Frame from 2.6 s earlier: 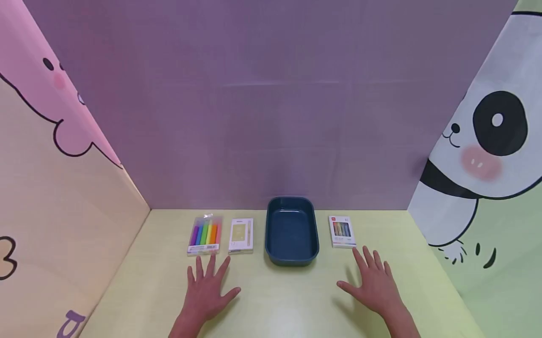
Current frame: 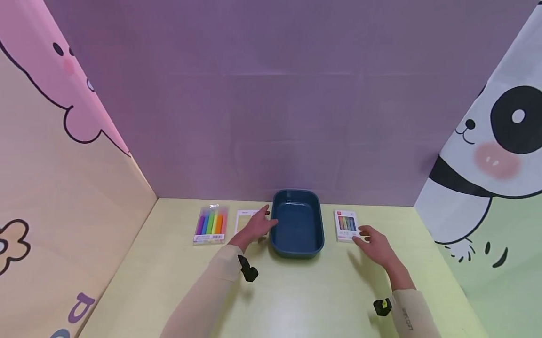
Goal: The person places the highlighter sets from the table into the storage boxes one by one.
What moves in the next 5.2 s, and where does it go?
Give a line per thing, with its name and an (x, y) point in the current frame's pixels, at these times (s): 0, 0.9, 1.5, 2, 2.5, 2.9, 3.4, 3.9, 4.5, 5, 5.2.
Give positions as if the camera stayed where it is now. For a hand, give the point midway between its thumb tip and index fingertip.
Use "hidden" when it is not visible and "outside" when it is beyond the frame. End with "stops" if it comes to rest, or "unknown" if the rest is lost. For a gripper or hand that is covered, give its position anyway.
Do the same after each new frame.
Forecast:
white highlighter box with red logo: (347, 225) (347, 225) (347, 225) (346, 224) (343, 224) (339, 226) (335, 224) (337, 221) (336, 206) (325, 204) (321, 204)
right hand: (346, 232) (353, 231) (344, 231) (340, 234) (341, 225) (338, 223) (335, 222) (341, 219) (341, 208) (330, 205) (325, 205)

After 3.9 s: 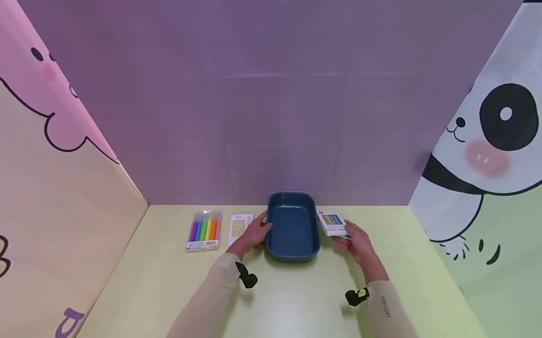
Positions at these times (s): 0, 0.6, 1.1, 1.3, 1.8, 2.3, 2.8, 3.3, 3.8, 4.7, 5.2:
white highlighter box with red logo: (332, 223) (331, 207) (320, 206) (315, 206) (306, 206) (295, 210) (292, 212) (291, 212) (288, 213) stops
right hand: (336, 221) (335, 209) (324, 207) (320, 207) (310, 208) (300, 210) (297, 212) (296, 212) (293, 212) stops

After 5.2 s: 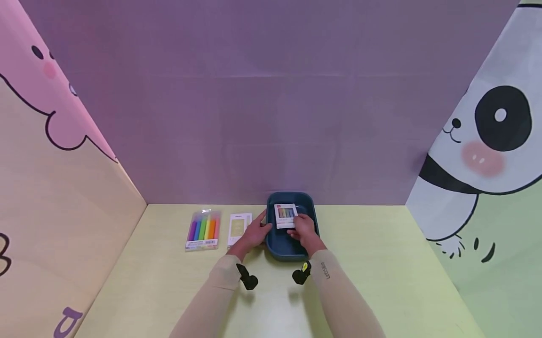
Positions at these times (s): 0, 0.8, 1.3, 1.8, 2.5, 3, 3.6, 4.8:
left hand: (262, 214) (262, 214) (263, 215) (262, 214) (262, 214) (262, 215) (258, 223) (191, 243)
right hand: (290, 214) (290, 202) (311, 208) (306, 214) stops

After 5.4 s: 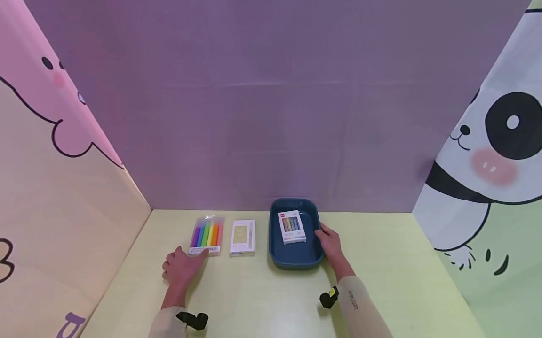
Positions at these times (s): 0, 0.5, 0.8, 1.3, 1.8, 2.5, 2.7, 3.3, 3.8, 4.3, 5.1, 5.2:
left hand: (188, 248) (194, 248) (196, 250) (198, 249) (199, 249) (200, 244) (197, 242) (196, 244) (196, 245) (195, 245) (192, 237) (192, 235)

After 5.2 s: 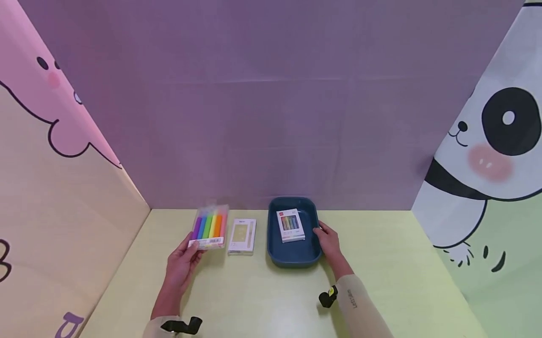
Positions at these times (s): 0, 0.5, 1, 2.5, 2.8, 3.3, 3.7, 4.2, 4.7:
clear pack of rainbow highlighters: (209, 227) (216, 226) (227, 229) (269, 221) (277, 221) (281, 222) (286, 220) (289, 219) (291, 220)
left hand: (190, 235) (195, 235) (207, 236) (249, 226) (255, 225) (261, 226) (265, 224) (269, 222) (271, 222)

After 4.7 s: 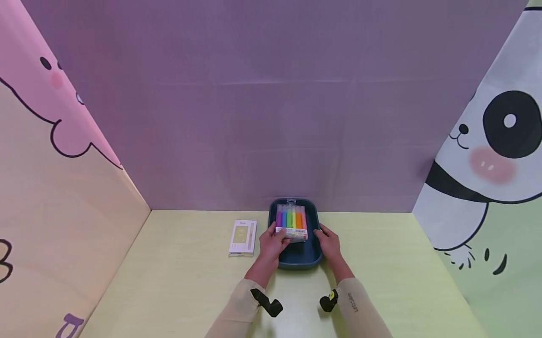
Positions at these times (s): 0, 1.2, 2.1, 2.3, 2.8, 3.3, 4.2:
left hand: (272, 223) (272, 227) (283, 234) (282, 237) (250, 241) (220, 243) (232, 251)

